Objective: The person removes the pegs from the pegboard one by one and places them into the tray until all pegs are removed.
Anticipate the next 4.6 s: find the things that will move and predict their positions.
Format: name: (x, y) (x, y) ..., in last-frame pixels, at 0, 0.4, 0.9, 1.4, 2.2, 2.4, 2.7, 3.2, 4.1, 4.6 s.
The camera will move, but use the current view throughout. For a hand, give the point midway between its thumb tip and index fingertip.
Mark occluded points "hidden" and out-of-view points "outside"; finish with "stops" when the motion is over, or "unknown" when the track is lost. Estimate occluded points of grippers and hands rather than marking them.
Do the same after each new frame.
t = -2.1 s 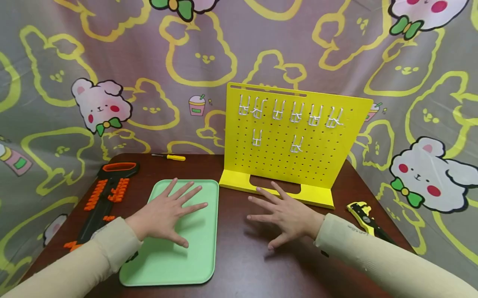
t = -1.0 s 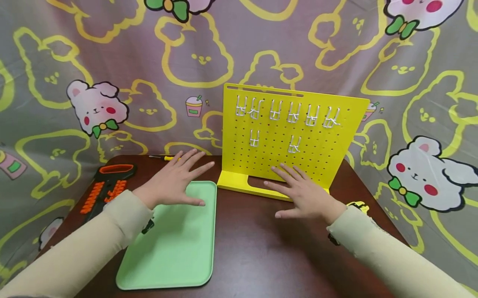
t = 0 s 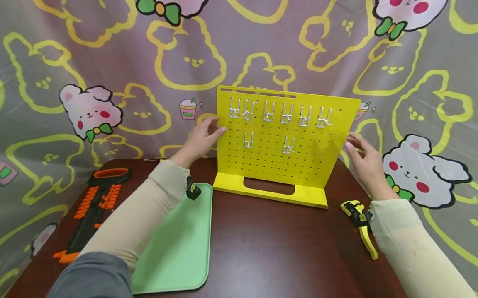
white metal peg hook: (235, 110) (235, 110) (235, 110) (235, 108) (233, 106) (225, 106) (210, 122) (179, 157) (162, 191) (163, 189)
left hand: (222, 124) (231, 130) (237, 115) (242, 111) (238, 114) (232, 117) (213, 133) (178, 169) (156, 202) (158, 202)
right hand: (350, 137) (350, 136) (345, 141) stops

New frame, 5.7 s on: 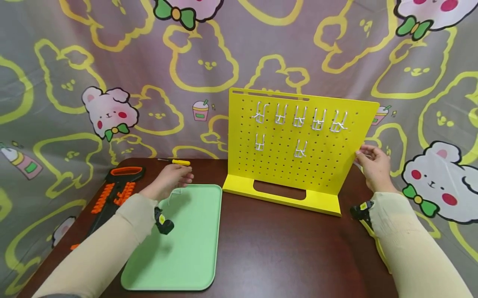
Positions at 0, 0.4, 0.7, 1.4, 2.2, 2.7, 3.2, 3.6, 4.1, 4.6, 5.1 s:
white metal peg hook: (260, 114) (260, 114) (260, 114) (262, 114) (263, 114) (259, 113) (236, 137) (205, 155) (189, 181) (189, 189) (189, 189)
left hand: (191, 170) (221, 139) (235, 125) (257, 115) (262, 116) (261, 122) (238, 149) (207, 167) (188, 194) (188, 199) (187, 198)

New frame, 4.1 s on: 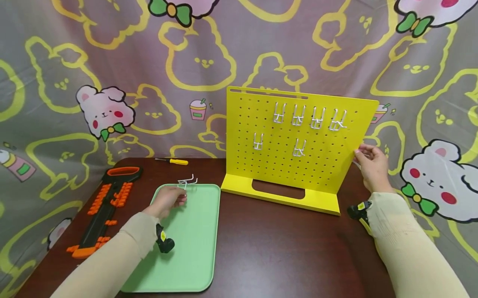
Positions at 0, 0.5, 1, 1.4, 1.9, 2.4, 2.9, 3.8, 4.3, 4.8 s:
white metal peg hook: (279, 115) (279, 115) (279, 115) (279, 115) (279, 115) (279, 115) (279, 116) (281, 110) (247, 116) (221, 132)
left hand: (186, 194) (186, 199) (185, 198) (189, 186) (230, 149) (262, 125) (278, 117) (283, 119) (249, 126) (222, 141)

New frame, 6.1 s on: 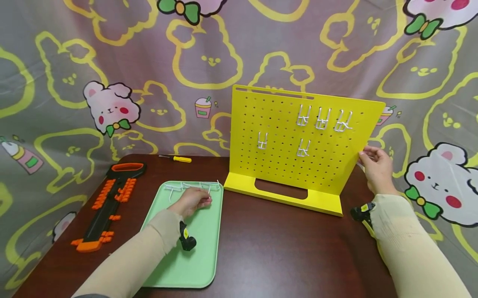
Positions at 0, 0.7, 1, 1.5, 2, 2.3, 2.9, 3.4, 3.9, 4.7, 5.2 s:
white metal peg hook: (302, 118) (302, 118) (302, 118) (302, 118) (302, 118) (302, 118) (304, 117) (303, 114) (277, 123) (226, 152) (191, 178)
left hand: (210, 197) (207, 198) (207, 196) (230, 158) (277, 121) (298, 121) (311, 120) (308, 123) (279, 137) (224, 165) (189, 190)

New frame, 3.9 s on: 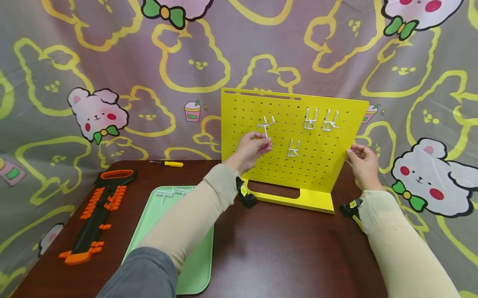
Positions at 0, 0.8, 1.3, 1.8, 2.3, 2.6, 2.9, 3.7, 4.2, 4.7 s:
white metal peg hook: (266, 124) (216, 155) (182, 182) (162, 194) (163, 200) (163, 202) (163, 204) hidden hidden (163, 210)
left hand: (268, 138) (215, 168) (180, 194) (159, 205) (159, 210) (158, 213) (157, 215) (209, 157) (264, 121) (301, 113)

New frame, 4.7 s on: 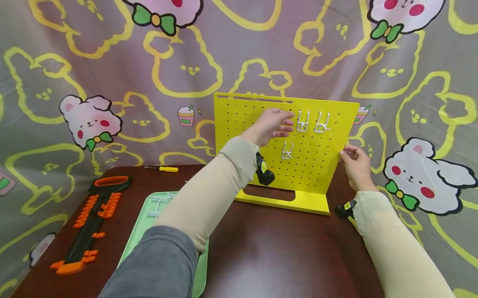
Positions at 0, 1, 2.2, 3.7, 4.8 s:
white metal peg hook: (302, 124) (302, 122) (244, 133) (177, 198) (172, 209)
left hand: (293, 115) (310, 126) (245, 148) (174, 212) (170, 222)

